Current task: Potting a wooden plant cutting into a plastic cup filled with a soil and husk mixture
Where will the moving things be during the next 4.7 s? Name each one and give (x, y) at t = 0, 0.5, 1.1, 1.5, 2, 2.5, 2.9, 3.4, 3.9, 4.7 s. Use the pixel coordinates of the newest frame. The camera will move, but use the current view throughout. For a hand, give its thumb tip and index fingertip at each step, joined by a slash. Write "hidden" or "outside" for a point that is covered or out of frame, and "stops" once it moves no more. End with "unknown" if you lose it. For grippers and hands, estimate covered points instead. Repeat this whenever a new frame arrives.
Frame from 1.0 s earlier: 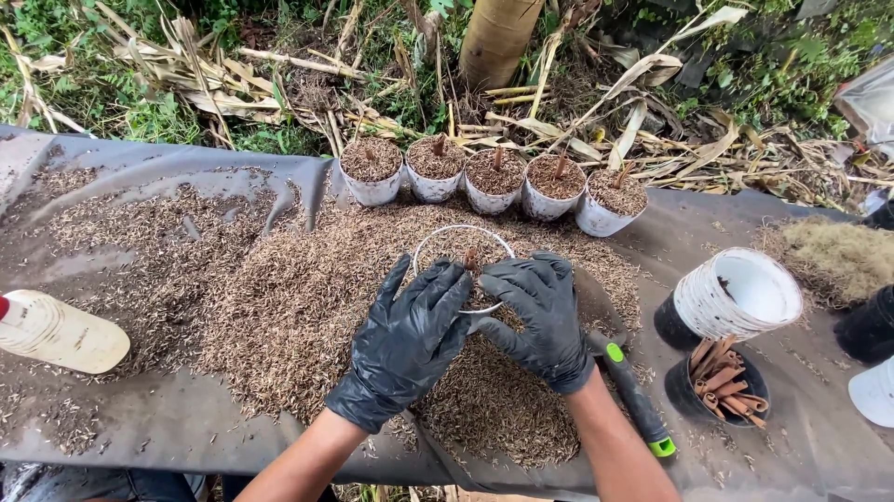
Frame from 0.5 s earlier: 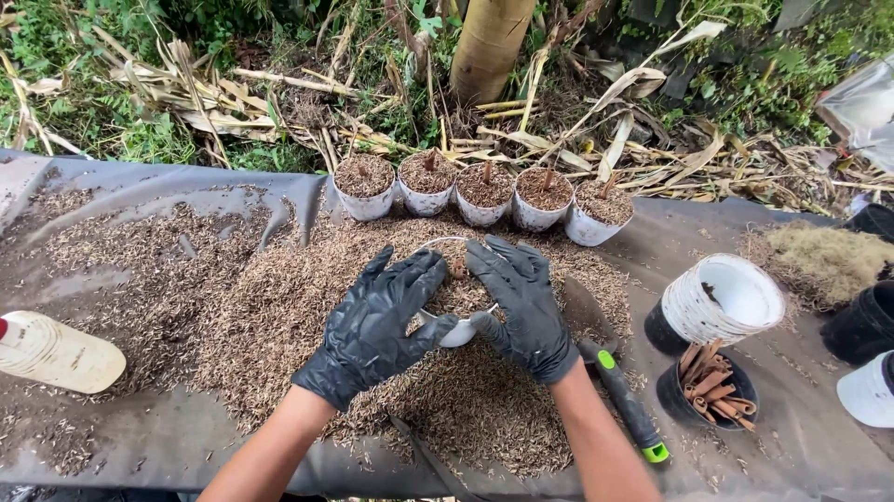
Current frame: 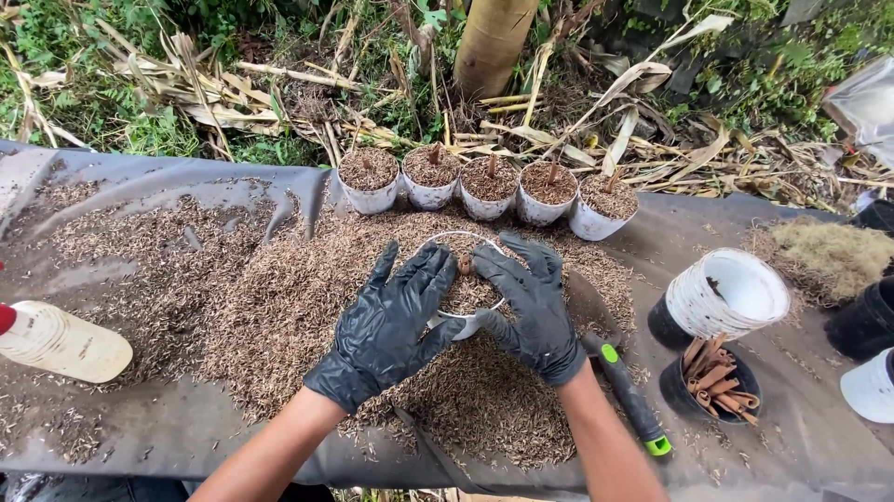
left hand: (451, 288)/(464, 264) (472, 330)/(473, 295) (485, 340)/(472, 279) (497, 320)/(480, 239) (487, 330)/(466, 256) (478, 329)/(455, 238) (479, 326)/(460, 225) (478, 320)/(466, 224) (483, 323)/(483, 223) (481, 310)/(467, 235)
right hand: (474, 314)/(474, 261) (477, 319)/(475, 280) (470, 319)/(470, 281) (473, 320)/(477, 267) (468, 318)/(475, 270) (466, 320)/(470, 272) (465, 319)/(471, 261) (475, 315)/(490, 243) (471, 317)/(492, 240) (472, 313)/(477, 253)

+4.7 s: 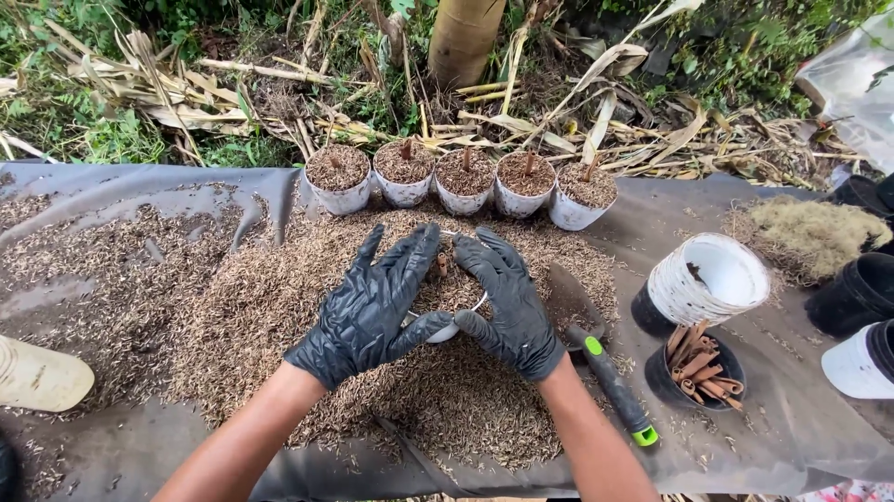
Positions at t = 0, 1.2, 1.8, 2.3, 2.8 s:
handful of soil and husk mixture: hidden hidden (331, 293) (363, 209) (436, 268)
left hand: (453, 312)/(434, 234) (373, 295)/(349, 233) (354, 279)/(337, 295) (387, 191)/(396, 198) (430, 240)/(452, 216)
right hand: (446, 314)/(449, 250) (443, 317)/(450, 250) (444, 319)/(451, 252) (444, 319)/(452, 254) (442, 314)/(464, 239)

